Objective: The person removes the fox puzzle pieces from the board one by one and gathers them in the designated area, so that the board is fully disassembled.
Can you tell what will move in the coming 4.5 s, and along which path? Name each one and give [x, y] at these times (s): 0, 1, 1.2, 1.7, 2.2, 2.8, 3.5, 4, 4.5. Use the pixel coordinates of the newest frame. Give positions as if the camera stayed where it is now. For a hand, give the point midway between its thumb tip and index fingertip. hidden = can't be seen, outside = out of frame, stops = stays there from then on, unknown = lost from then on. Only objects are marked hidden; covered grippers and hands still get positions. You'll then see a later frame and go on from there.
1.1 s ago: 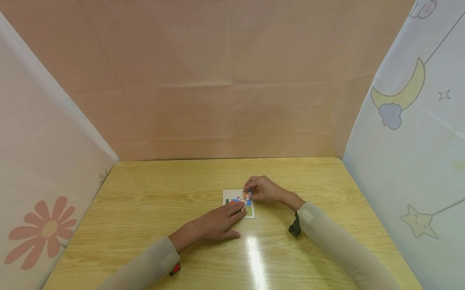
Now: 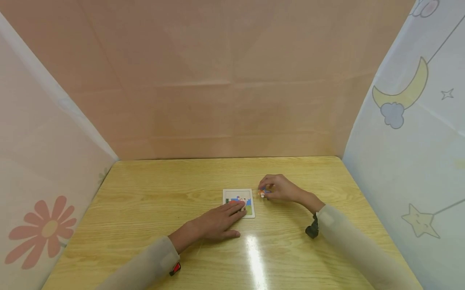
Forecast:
fox head puzzle piece: [262, 193] [284, 194] [288, 194] [295, 196] [296, 197] [295, 198] hidden hidden [295, 196]
right hand: [264, 195] [288, 194] [292, 194] [299, 197] [300, 198] [300, 198] [283, 194] [261, 195] [245, 198]

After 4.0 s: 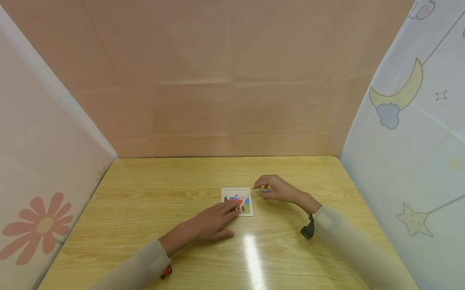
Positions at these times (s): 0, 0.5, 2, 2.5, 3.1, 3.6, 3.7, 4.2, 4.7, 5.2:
left hand: [241, 225] [234, 229] [233, 231] unknown
right hand: [260, 193] [244, 197] [234, 204] stops

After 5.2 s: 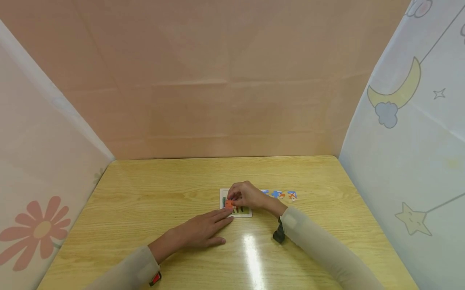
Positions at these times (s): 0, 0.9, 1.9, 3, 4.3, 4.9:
orange and dark green puzzle piece: [228, 202] [234, 200] [254, 202] [266, 207] [267, 206] hidden
right hand: [232, 205] [238, 201] [258, 205] [271, 209] [271, 210] [256, 203]

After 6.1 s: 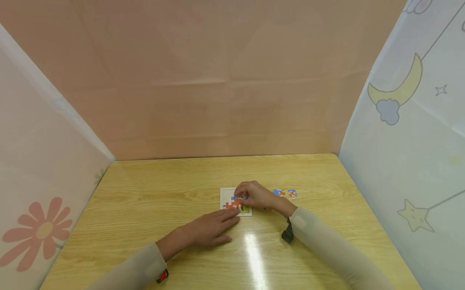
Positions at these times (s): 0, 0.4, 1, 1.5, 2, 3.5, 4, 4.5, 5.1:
orange fox body puzzle piece: [237, 201] [237, 201] [237, 201] [237, 201] [237, 201] [243, 200] [252, 200] [261, 201] [273, 202]
right hand: [239, 202] [239, 203] [239, 203] [239, 204] [238, 204] [248, 203] [256, 203] [266, 204] [278, 205]

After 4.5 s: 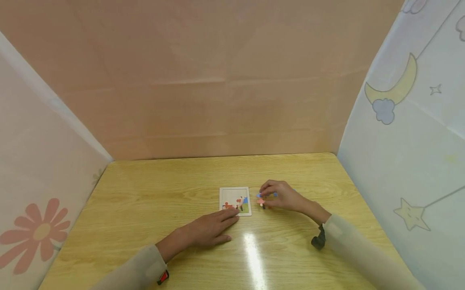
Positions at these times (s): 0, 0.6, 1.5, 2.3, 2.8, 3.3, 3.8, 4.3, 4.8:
orange fox body puzzle piece: [261, 200] [272, 201] [280, 203] [280, 204] [280, 204] hidden hidden hidden hidden
right hand: [265, 203] [277, 204] [286, 206] [286, 207] [285, 207] [272, 203] [256, 199] [248, 200] [246, 203]

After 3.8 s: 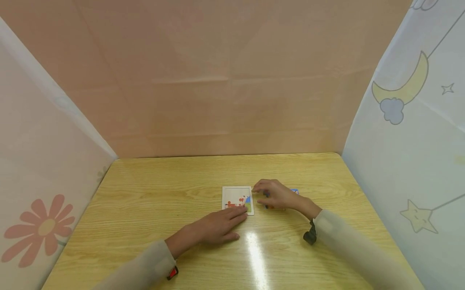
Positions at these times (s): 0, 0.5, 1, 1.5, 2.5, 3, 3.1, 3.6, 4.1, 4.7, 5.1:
blue, green and white puzzle piece: [247, 200] [247, 200] [246, 200] [246, 200] [247, 201] [246, 200] [246, 201] [246, 200] [248, 200] [255, 198] [263, 198]
right hand: [258, 199] [250, 200] [249, 202] [248, 203] [248, 204] [248, 204] [248, 204] [249, 204] [250, 203] [259, 201] [267, 202]

